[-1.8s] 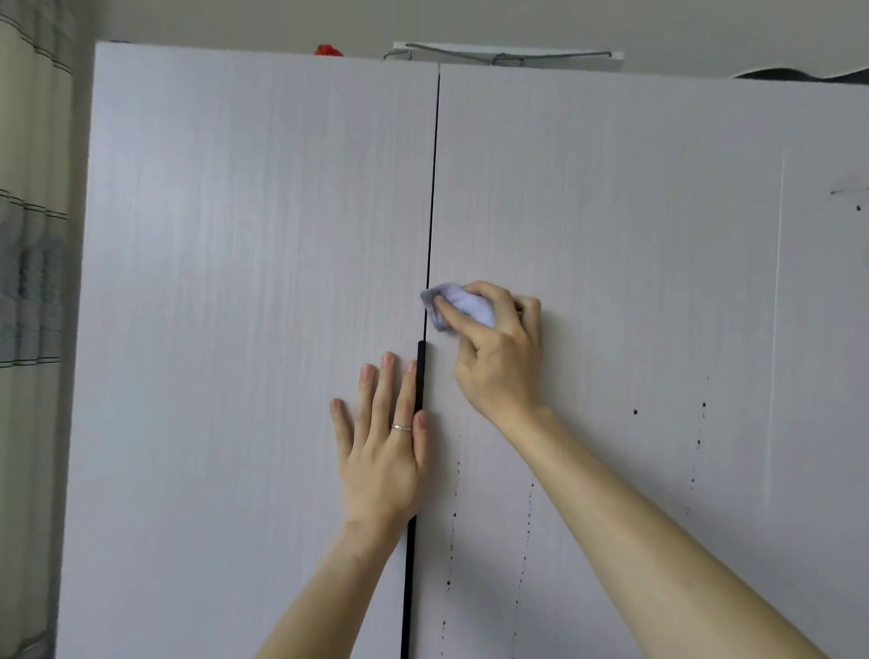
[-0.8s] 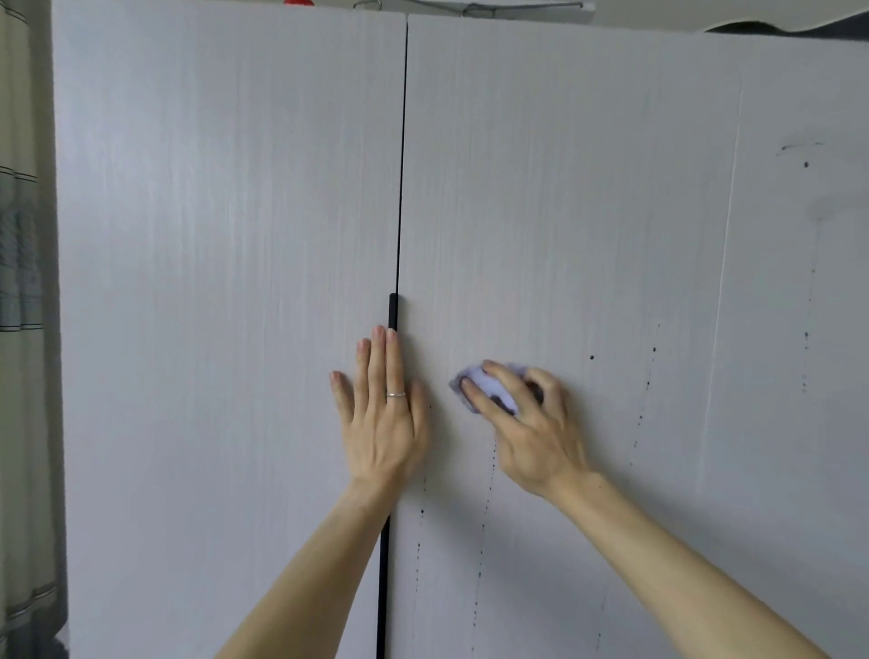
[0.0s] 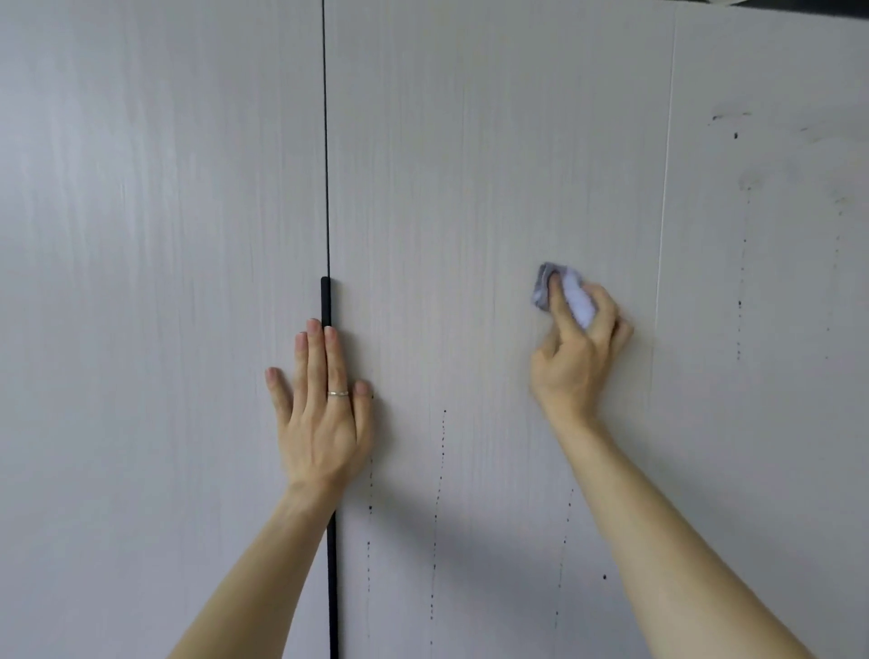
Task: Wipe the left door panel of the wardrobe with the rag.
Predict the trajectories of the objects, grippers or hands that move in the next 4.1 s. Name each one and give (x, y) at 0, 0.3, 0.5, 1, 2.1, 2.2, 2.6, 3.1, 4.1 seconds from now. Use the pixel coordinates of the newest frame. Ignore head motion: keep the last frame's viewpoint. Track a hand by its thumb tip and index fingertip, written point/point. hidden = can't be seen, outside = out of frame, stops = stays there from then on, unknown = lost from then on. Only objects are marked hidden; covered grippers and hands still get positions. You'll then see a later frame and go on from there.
light purple rag: (563, 292) (529, 360) (600, 311) (628, 300) (575, 400) (502, 458) (477, 378) (441, 362) (357, 336)
left hand: (350, 383)/(318, 332) (356, 387)/(320, 334) (355, 386)/(318, 332) (361, 385)/(321, 331) (358, 387)/(322, 333) (359, 387)/(322, 332) (357, 387)/(320, 334) (330, 450)/(313, 397) (324, 484)/(314, 430)
right hand: (570, 332)/(561, 283) (536, 369)/(508, 354) (599, 346)/(595, 303) (624, 332)/(622, 286) (568, 418)/(567, 398) (501, 474)/(496, 455) (467, 394)/(459, 387) (442, 383)/(434, 373) (363, 354)/(358, 341)

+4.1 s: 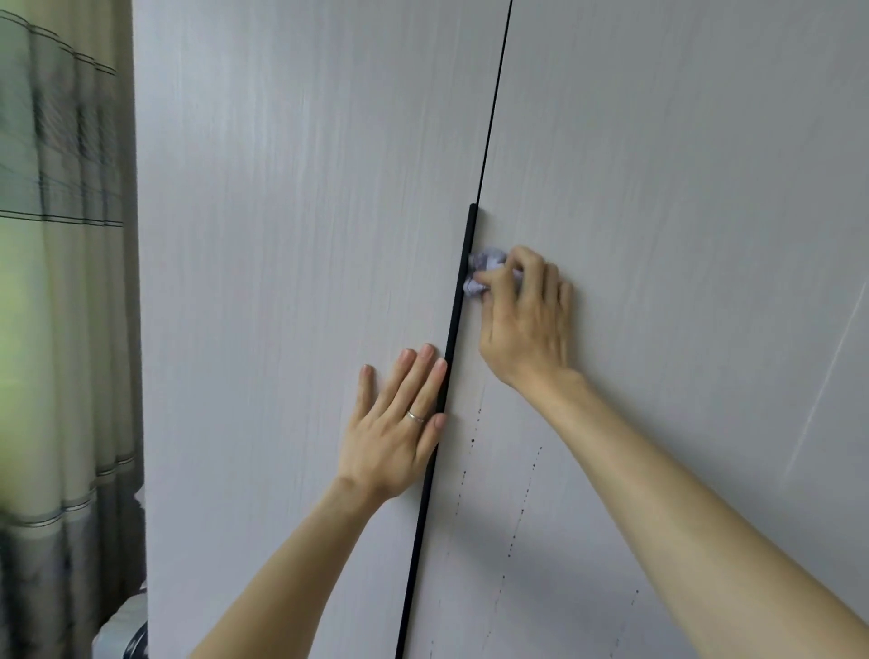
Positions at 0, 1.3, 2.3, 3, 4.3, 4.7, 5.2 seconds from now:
light purple rag: (490, 272) (501, 478) (713, 468) (677, 598) (509, 562) (513, 502) (536, 455)
left hand: (433, 408)/(432, 356) (441, 426)/(446, 369) (465, 429)/(469, 378) (464, 429)/(463, 378) (467, 431)/(467, 381) (464, 437)/(462, 382) (415, 515)/(418, 468)
right hand: (494, 290)/(491, 277) (499, 491)/(488, 475) (706, 481)/(714, 470) (672, 600)/(680, 590) (508, 570)/(501, 555) (507, 510)/(502, 497) (529, 455)/(528, 453)

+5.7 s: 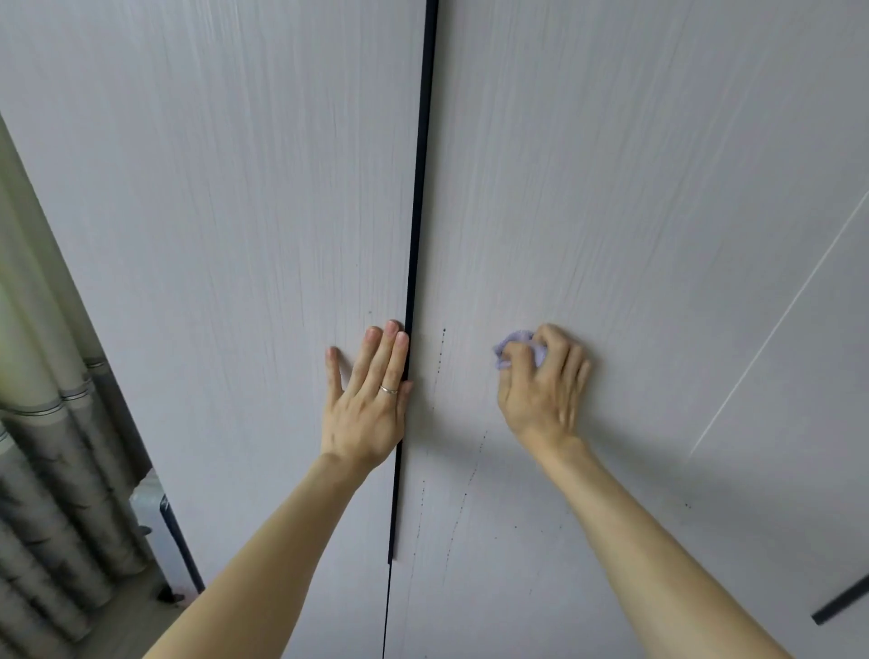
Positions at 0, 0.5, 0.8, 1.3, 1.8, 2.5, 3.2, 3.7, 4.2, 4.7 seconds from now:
light purple rag: (519, 349) (498, 345) (471, 276) (436, 392) (434, 446) (339, 250) (484, 312) (435, 495) (452, 397) (498, 451)
left hand: (399, 378)/(392, 331) (398, 375)/(392, 331) (396, 377)/(391, 331) (397, 379)/(393, 333) (321, 408)/(329, 336) (263, 406)/(260, 329) (369, 442)/(377, 370) (392, 455)/(391, 410) (400, 458)/(388, 431) (405, 467)/(388, 444)
right hand: (514, 353)/(511, 351) (496, 352)/(493, 348) (471, 280)/(467, 281) (432, 395)/(425, 386) (462, 468)/(424, 443) (361, 274)/(339, 256) (494, 331)/(480, 309) (453, 497)/(425, 487) (458, 409)/(448, 391) (503, 467)/(500, 449)

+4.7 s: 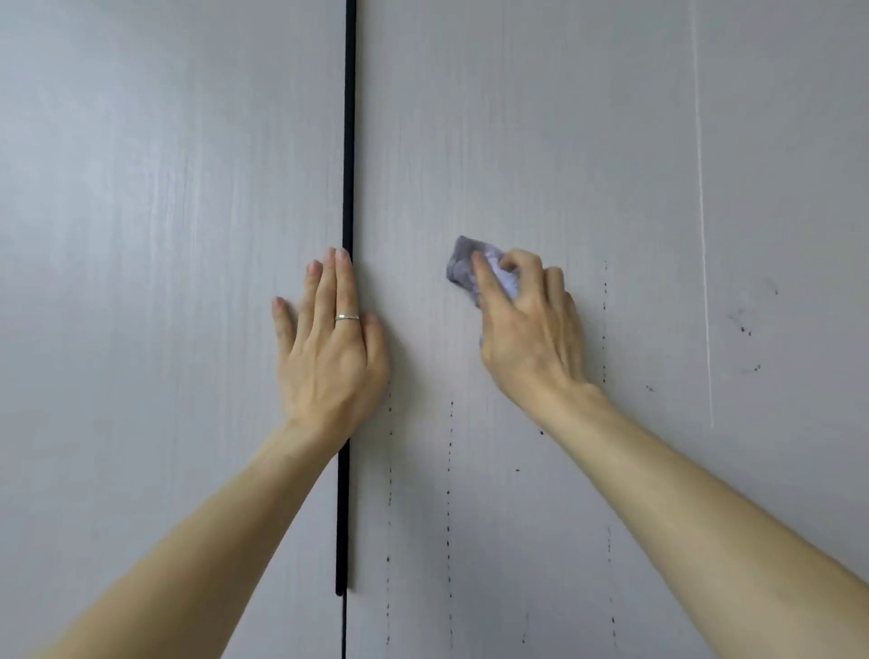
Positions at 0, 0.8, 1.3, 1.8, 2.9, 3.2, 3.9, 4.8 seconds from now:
light purple rag: (482, 270) (686, 282) (567, 349) (555, 405) (474, 338) (456, 375) (376, 438) (315, 459)
left hand: (359, 314)/(331, 252) (370, 319)/(333, 260) (363, 430)/(332, 369) (365, 437)/(336, 380) (345, 467)/(335, 404) (342, 467)/(331, 406) (258, 503)/(221, 428) (245, 521)/(195, 439)
right hand: (496, 316)/(483, 253) (674, 318)/(686, 269) (579, 388)/(565, 327) (564, 427)/(543, 395) (464, 353)/(459, 345) (449, 393)/(444, 391) (371, 461)/(367, 453) (326, 486)/(301, 475)

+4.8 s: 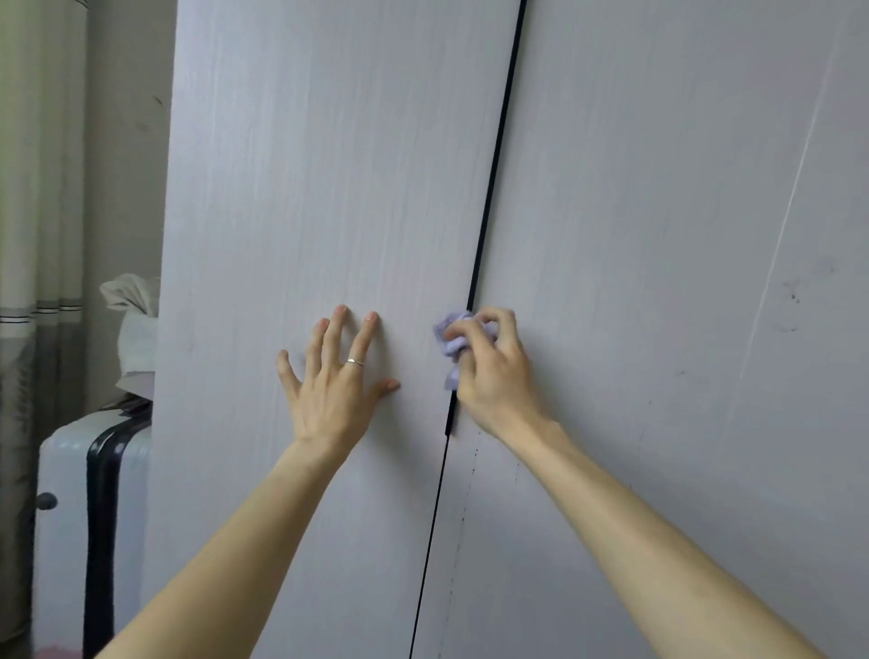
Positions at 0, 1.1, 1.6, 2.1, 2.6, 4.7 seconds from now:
light purple rag: (463, 337) (512, 486) (552, 497) (602, 472) (658, 369) (584, 554)
left hand: (393, 374)/(364, 310) (448, 400)/(450, 354) (452, 402)/(451, 355) (437, 405)/(447, 356) (457, 399)/(456, 354) (440, 516)/(425, 468)
right hand: (472, 356)/(450, 347) (516, 498)/(504, 494) (548, 515)/(541, 517) (592, 486)/(583, 491) (647, 385)/(645, 374) (575, 566)/(566, 541)

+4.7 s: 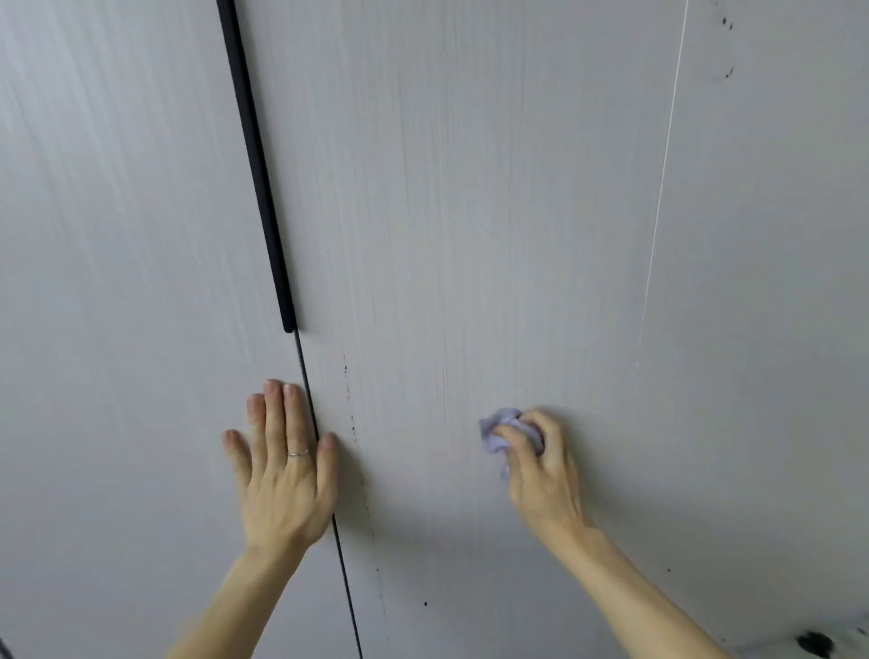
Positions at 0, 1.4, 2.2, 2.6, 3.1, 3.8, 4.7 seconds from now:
light purple rag: (509, 432) (352, 383) (388, 545) (627, 464) (590, 489) (375, 554) (389, 638)
left hand: (321, 437)/(282, 385) (309, 485)/(285, 422) (324, 548)/(297, 500) (367, 527)/(336, 480) (375, 527)/(343, 482) (345, 604)/(317, 528) (372, 642)/(314, 532)
right hand: (498, 449)/(490, 424) (337, 401)/(339, 372) (399, 566)/(368, 549) (633, 477)/(629, 455) (586, 502)/(589, 478) (369, 565)/(358, 558) outside/(377, 632)

